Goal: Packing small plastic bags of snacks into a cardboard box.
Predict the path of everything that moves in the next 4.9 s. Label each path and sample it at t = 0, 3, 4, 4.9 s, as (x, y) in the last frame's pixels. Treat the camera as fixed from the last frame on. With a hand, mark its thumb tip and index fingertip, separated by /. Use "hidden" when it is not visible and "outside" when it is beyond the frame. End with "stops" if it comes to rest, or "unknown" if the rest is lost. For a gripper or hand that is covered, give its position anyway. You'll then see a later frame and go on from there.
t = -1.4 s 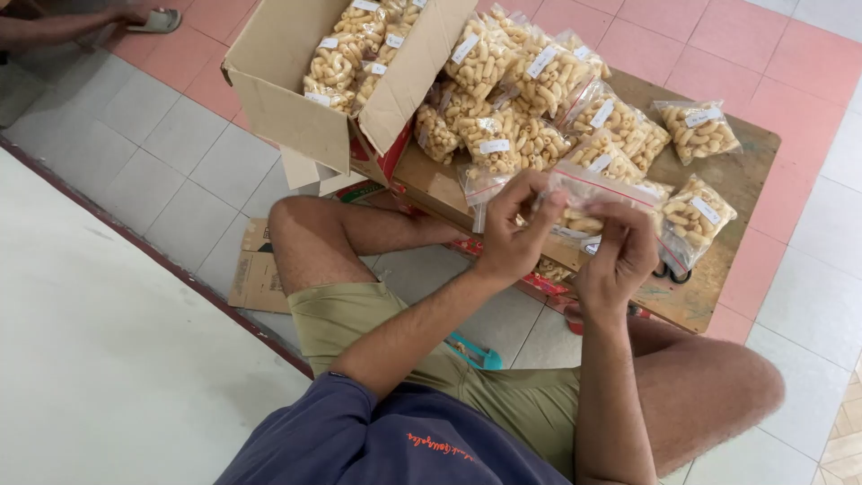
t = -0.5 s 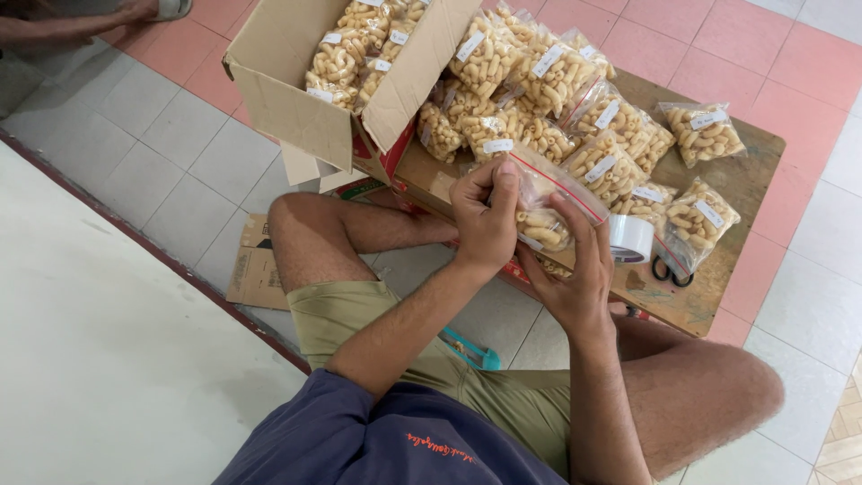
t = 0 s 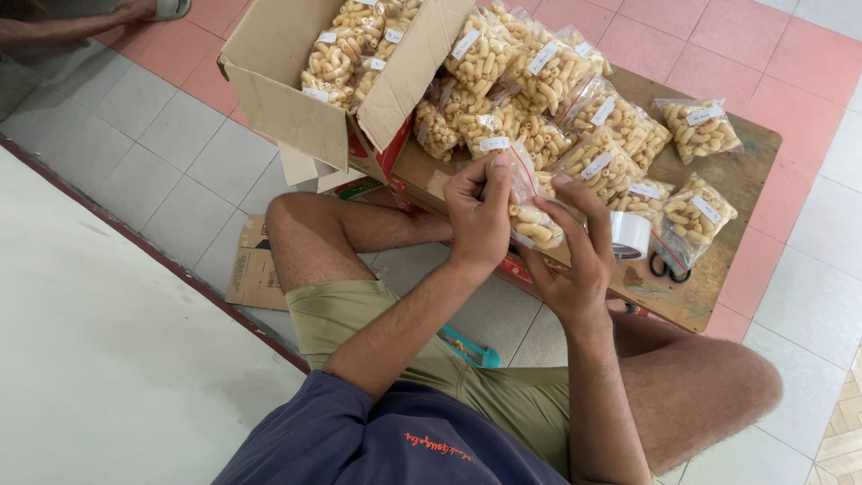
open cardboard box: (339, 70) (282, 15) (345, 35) (348, 26)
clear zip bag of snacks: (533, 209) hidden outside outside
clear zip bag of snacks: (494, 190) (494, 190) (494, 190) (571, 160)
left hand: (504, 158)/(513, 202) (311, 104)/(321, 85) (320, 114)/(314, 96) (320, 107)/(314, 93)

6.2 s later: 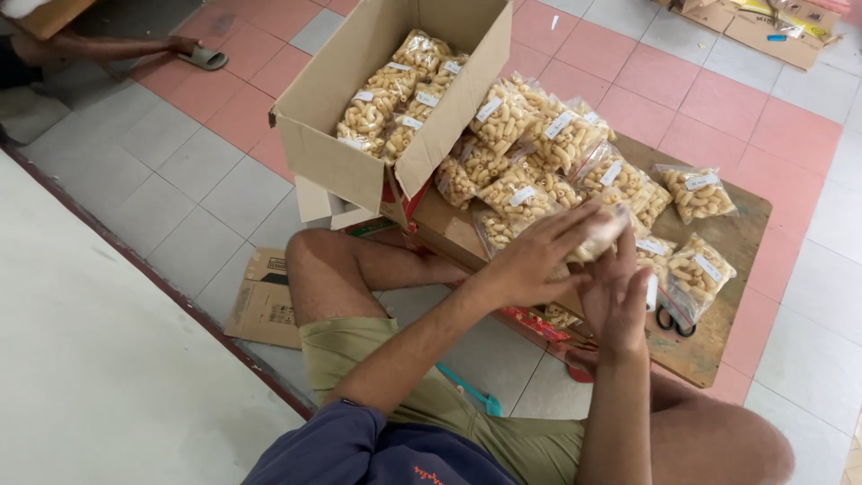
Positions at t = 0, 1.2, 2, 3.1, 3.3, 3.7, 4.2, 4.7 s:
clear zip bag of snacks: (597, 233) (597, 245) (607, 253) (598, 254) (596, 253) (584, 262) (554, 257) (559, 266)
left hand: (588, 274)/(609, 222) (596, 244)/(594, 236) (602, 253)/(599, 238) (586, 239)/(580, 238) (579, 249)/(574, 259) (564, 243)/(553, 271) (535, 217)/(535, 253) (551, 218)/(548, 246)
right hand: (660, 255)/(609, 225) (619, 242)/(619, 246) (615, 248)/(620, 247) (613, 257)/(632, 238) (624, 263)/(675, 245) (623, 281)/(601, 253) (534, 283)/(577, 251) (539, 287)/(572, 263)

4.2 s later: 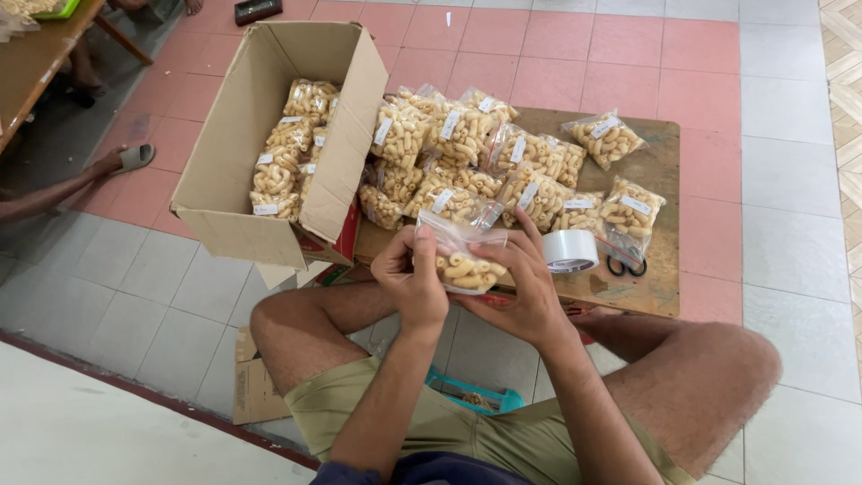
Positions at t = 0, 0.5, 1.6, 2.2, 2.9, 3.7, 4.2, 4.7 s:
open cardboard box: (283, 148) (283, 148) (283, 148) (283, 148) (283, 148) (283, 148) (283, 148) (273, 177)
clear zip bag of snacks: (463, 256) (467, 264) (529, 242) (530, 244) (523, 241) (431, 245) (403, 140) (266, 157)
left hand: (427, 227)/(443, 260) (434, 227)/(445, 251) (529, 268)/(515, 206) (525, 266)/(522, 220) (517, 259)/(510, 216) (426, 275)/(407, 216) (262, 241)/(242, 224) (265, 239)/(235, 219)
right hand: (454, 287)/(475, 246) (458, 289)/(473, 260) (514, 264)/(554, 217) (513, 263)/(560, 214) (511, 257)/(536, 221) (445, 264)/(427, 221) (388, 156)/(380, 104) (270, 189)/(246, 126)

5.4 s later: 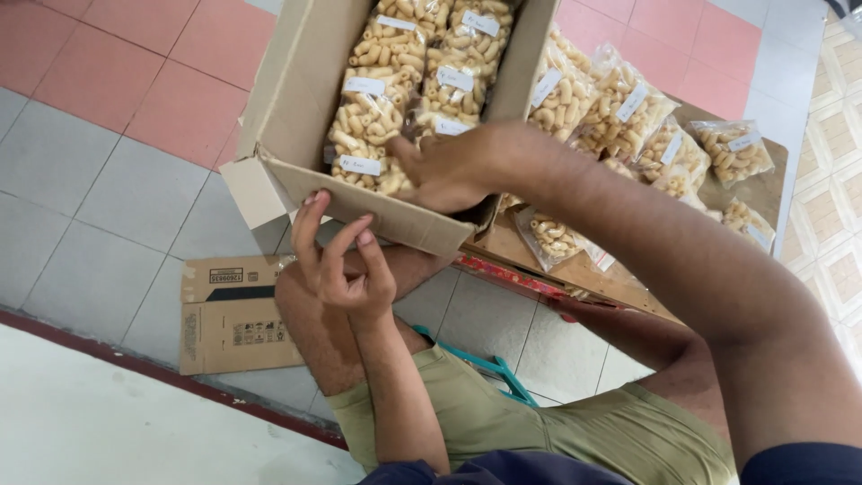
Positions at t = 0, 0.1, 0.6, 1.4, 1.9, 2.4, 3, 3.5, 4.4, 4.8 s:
open cardboard box: (393, 115) (390, 111) (396, 102) (429, 92) (433, 77) (467, 103) (463, 102) (441, 91) (497, 104) (497, 104)
clear zip bag of snacks: (411, 175) (407, 176) (414, 177) (452, 180) stops
clear zip bag of snacks: (673, 158) (673, 158) (673, 158) (673, 158) (673, 158) (673, 158) (782, 244) outside outside outside
left hand: (364, 233)/(368, 218) (363, 231)/(368, 219) (365, 230)/(370, 218) (402, 218)/(393, 198) (438, 194)/(420, 211) (481, 207)/(448, 222) (454, 201)/(432, 216) (440, 163)/(419, 188) (764, 308)/(746, 266) (774, 308)/(761, 281)
right hand: (378, 199)/(398, 149) (377, 201)/(397, 150) (419, 207)/(419, 135) (481, 234)/(466, 185) (705, 251)/(710, 222) (663, 263)/(703, 229) (679, 225)/(716, 194) (721, 247)/(783, 210) (771, 290)/(749, 276) (771, 289)/(743, 281)

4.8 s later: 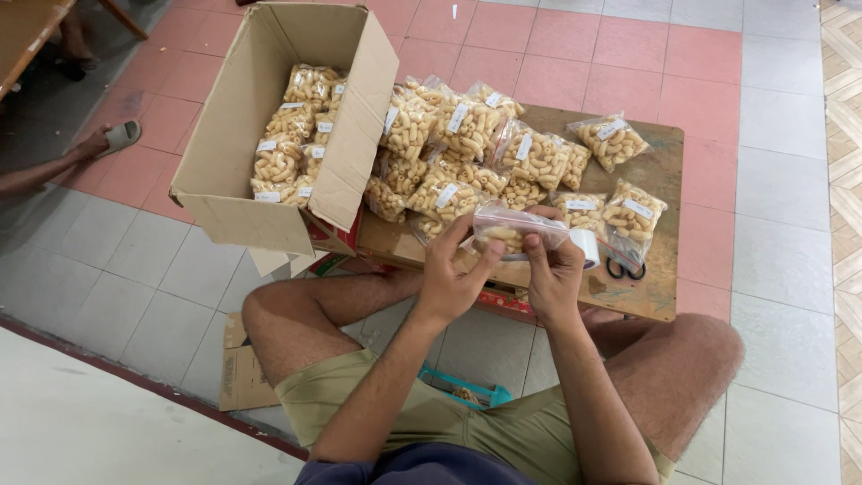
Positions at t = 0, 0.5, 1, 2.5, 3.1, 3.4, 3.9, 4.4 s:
clear zip bag of snacks: (519, 232) (510, 236) (510, 237) (515, 240) (500, 235) (506, 235) (505, 237) (504, 250)
left hand: (509, 241)/(502, 223) (494, 230)/(495, 224) (493, 233)/(497, 230) (491, 234)/(493, 241) (474, 227)/(474, 237) (478, 231)/(478, 221) (491, 245)/(482, 232) (499, 251)/(466, 203)
right hand: (531, 232)/(517, 230) (505, 241)/(499, 222) (523, 237)/(510, 250) (525, 245)/(504, 233) (489, 265)/(505, 252) (494, 261)/(493, 232) (477, 279)/(499, 221) (486, 278)/(506, 228)

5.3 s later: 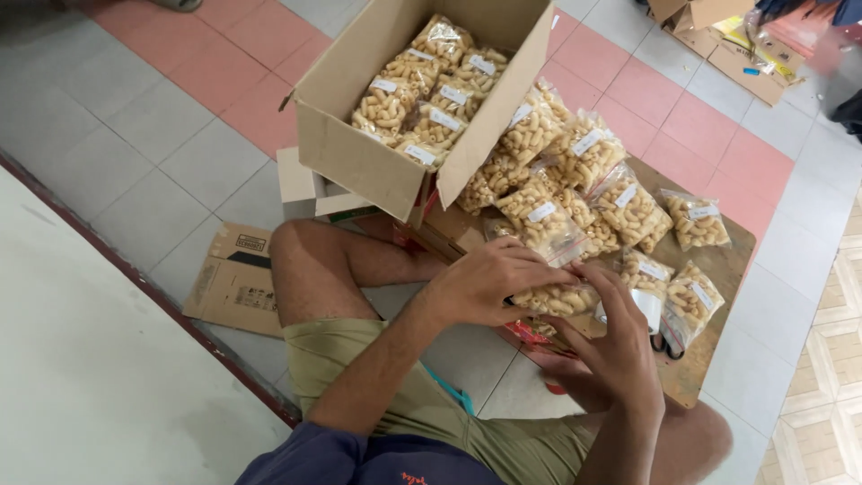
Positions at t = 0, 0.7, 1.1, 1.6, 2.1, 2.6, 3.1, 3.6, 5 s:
open cardboard box: (420, 101) (420, 101) (411, 107) (409, 118) (403, 108) (416, 94) (420, 98) (432, 95) (492, 99)
clear zip bag of snacks: (555, 296) (580, 232) (672, 148) (365, 101) (360, 123) (378, 123) stops
clear zip bag of snacks: (539, 214) (539, 214) (539, 214) (539, 214) (539, 214) (539, 214) (539, 214) (539, 214) (590, 266)
left hand: (536, 311)/(575, 278) (405, 175)/(410, 157) (400, 189)/(393, 155) (402, 177)/(391, 159) (397, 175)/(386, 156) (407, 175)/(387, 148) (411, 173)/(385, 143) (418, 175)/(378, 150) (615, 276)/(610, 273)
right hand: (555, 318)/(579, 265) (566, 253)/(607, 201) (682, 159)/(706, 121) (361, 104)/(374, 83) (365, 135)/(384, 129) (425, 125)/(406, 95) (665, 244)/(662, 222) (531, 270)/(574, 232) (632, 288)/(607, 279)

